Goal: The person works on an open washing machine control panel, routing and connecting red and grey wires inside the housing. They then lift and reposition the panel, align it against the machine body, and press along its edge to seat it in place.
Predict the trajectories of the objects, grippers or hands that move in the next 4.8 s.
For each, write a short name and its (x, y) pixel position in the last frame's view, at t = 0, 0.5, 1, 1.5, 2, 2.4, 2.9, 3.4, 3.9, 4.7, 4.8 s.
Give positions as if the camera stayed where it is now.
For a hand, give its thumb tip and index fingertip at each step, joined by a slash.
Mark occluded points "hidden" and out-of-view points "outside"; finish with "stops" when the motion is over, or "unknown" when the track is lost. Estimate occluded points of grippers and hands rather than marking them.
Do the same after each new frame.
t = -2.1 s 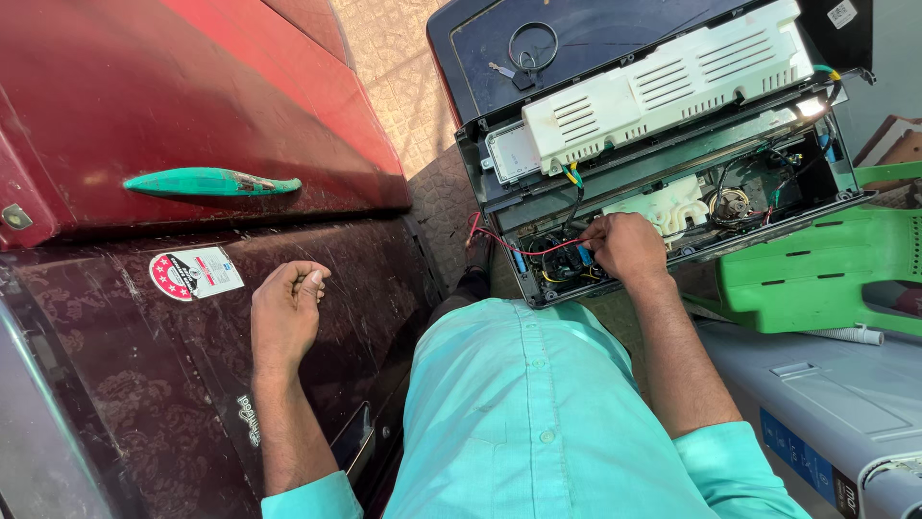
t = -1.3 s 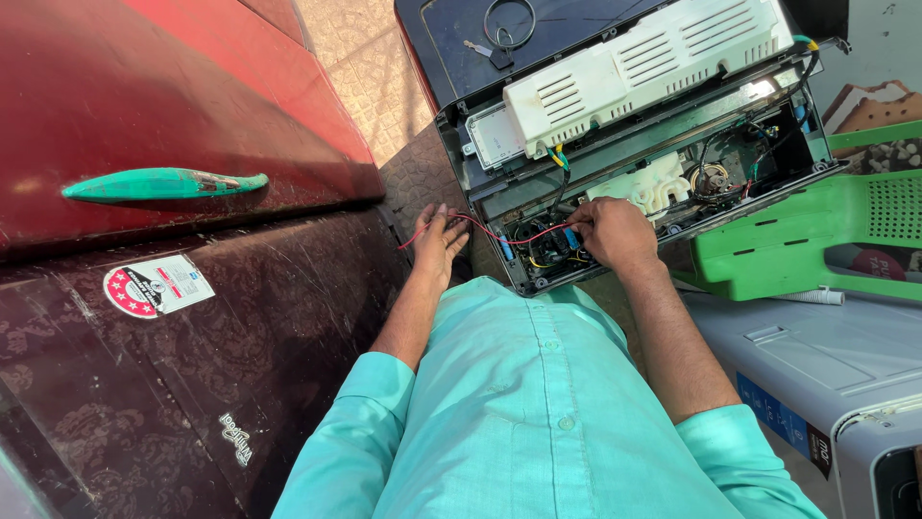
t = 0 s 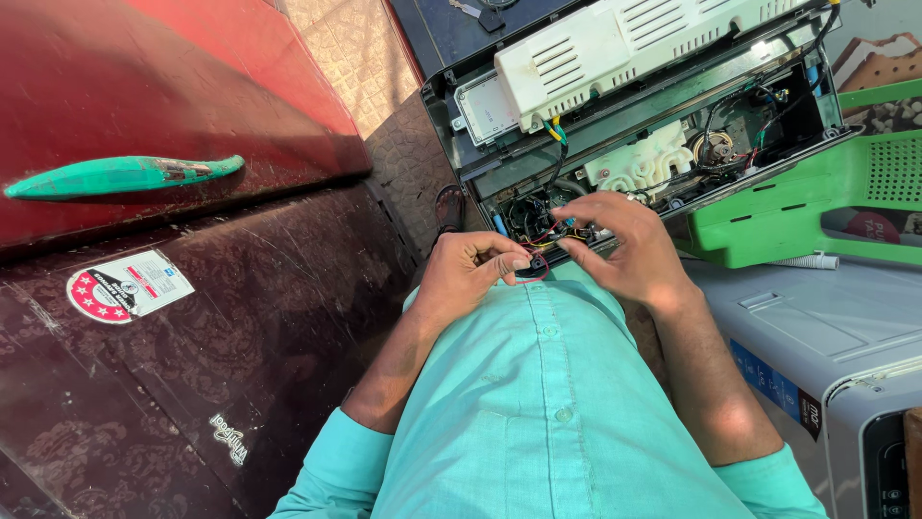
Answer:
red wire: (539, 245) (563, 235) (590, 223) (579, 192) (594, 210) (595, 236) (580, 202) (624, 238) (575, 205) (628, 175) (654, 125)
left hand: (522, 257)/(524, 258) (556, 270)/(565, 262) (589, 280)/(588, 272) (596, 278)/(581, 266) (573, 271)/(598, 274) (592, 280)/(600, 275) (584, 286)/(567, 276) (576, 289)/(597, 280) (591, 289)/(599, 281) (554, 229)/(560, 189) (544, 224)/(549, 195)
right hand: (564, 246)/(559, 214) (578, 266)/(577, 261) (603, 273)/(621, 276) (610, 270)/(627, 270) (621, 278)/(615, 275) (622, 274)/(630, 281) (606, 276)/(621, 282) (606, 294)/(607, 296) (599, 296)/(624, 300) (688, 229)/(710, 239) (706, 217)/(723, 223)

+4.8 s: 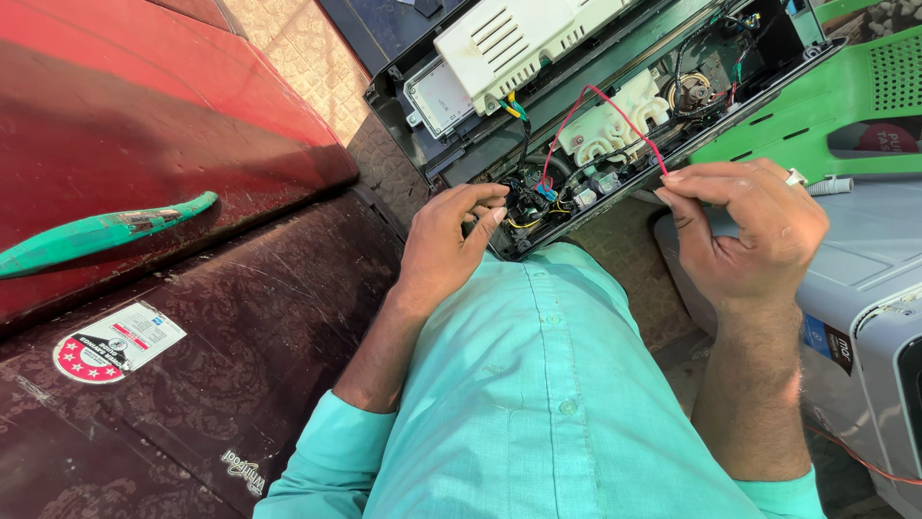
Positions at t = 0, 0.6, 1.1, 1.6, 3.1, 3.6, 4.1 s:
red wire: (588, 91) (501, 245) (490, 247) (497, 232) (502, 225) (514, 223) (515, 234)
left hand: (504, 212)/(504, 181) (480, 249)/(474, 207) (472, 227)/(473, 216) (475, 214)/(477, 209) (482, 201)/(484, 194) (490, 200)/(488, 196) (490, 205)/(488, 203)
right hand: (661, 179)/(677, 184) (553, 254)/(543, 247) (507, 205)/(499, 187) (510, 190)/(505, 188) (504, 185)/(504, 182) (516, 188)/(510, 178) (515, 196)/(512, 181)

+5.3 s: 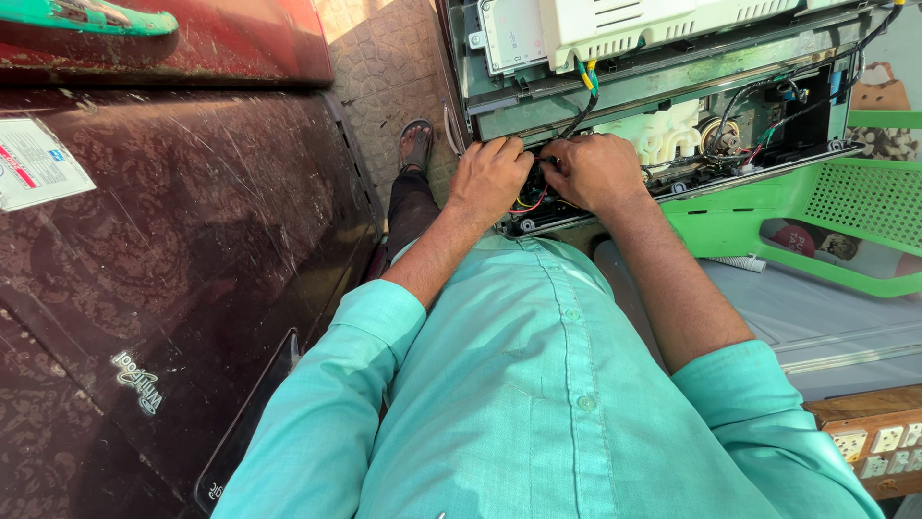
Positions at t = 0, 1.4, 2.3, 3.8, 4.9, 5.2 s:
right hand: (544, 170)/(547, 155) (533, 149)/(537, 161) (555, 160)/(543, 151) (548, 161)/(559, 158) stops

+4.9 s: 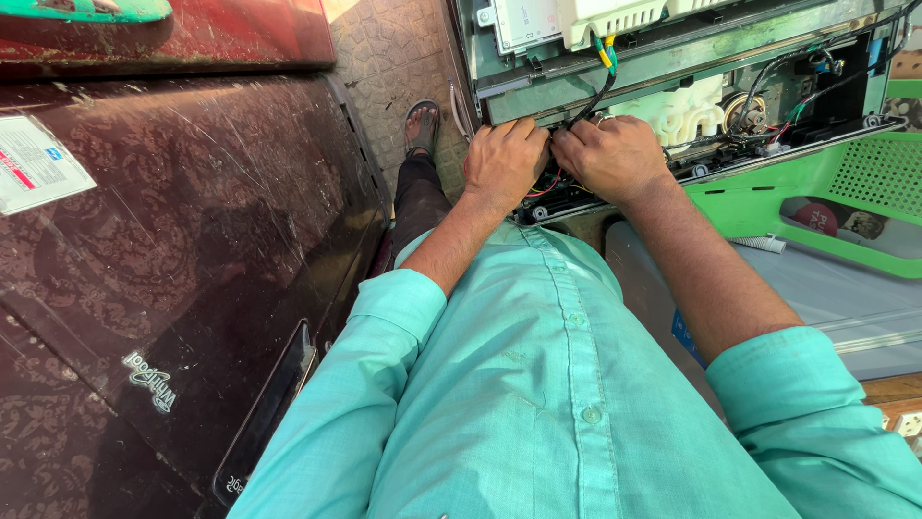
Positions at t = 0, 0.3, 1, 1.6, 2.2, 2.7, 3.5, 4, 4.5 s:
right hand: (553, 145)/(572, 142) (556, 146)/(571, 143) (544, 129)/(549, 136) (562, 150)/(564, 144) (553, 141)/(561, 134) (543, 134)/(545, 148) (568, 155)/(566, 145) (563, 154)/(565, 145) (560, 151)/(560, 135)

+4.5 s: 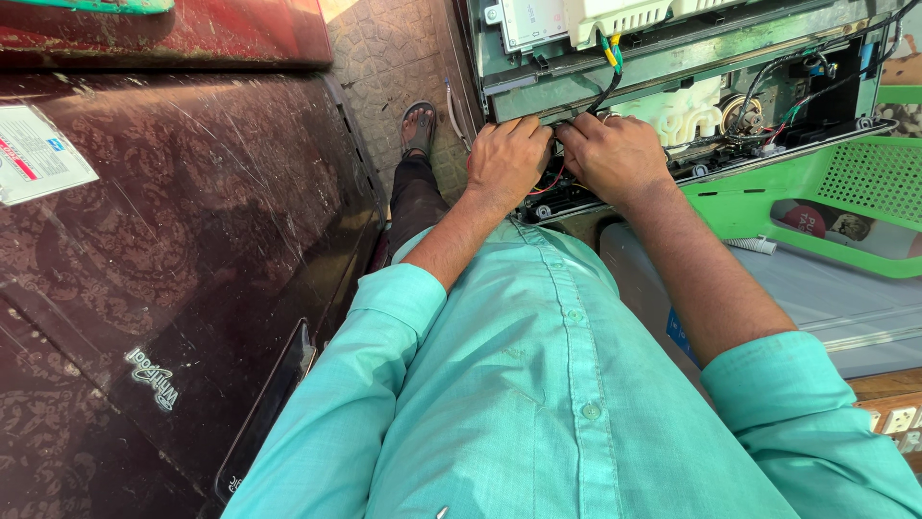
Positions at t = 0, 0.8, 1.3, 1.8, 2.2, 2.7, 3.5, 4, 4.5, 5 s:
right hand: (565, 149)/(566, 133) (573, 145)/(575, 142) (556, 135)/(561, 132) (571, 142)/(576, 142) (577, 147)/(577, 144) (560, 141)/(569, 134) (556, 128)/(550, 146) (568, 148)/(575, 147) (562, 142)/(569, 140) (562, 140)/(563, 138)

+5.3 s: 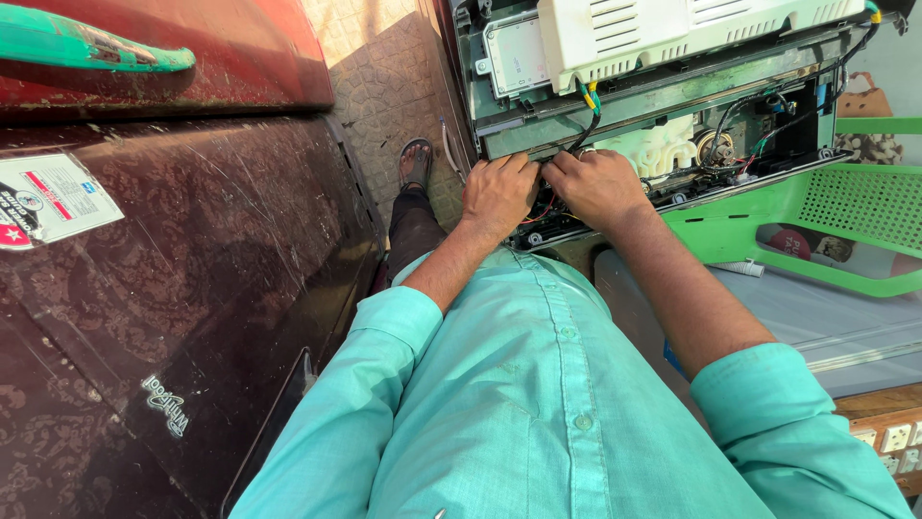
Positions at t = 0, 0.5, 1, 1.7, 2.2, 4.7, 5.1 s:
red wire: (540, 216) (538, 218) (540, 216) (540, 217) (541, 217) (496, 200) (496, 200)
left hand: (527, 182)/(534, 168) (532, 178)/(537, 167) (531, 179)/(537, 167) (535, 181)/(535, 172) (531, 179)/(534, 167) (385, 185)/(385, 177) (402, 102)/(404, 94)

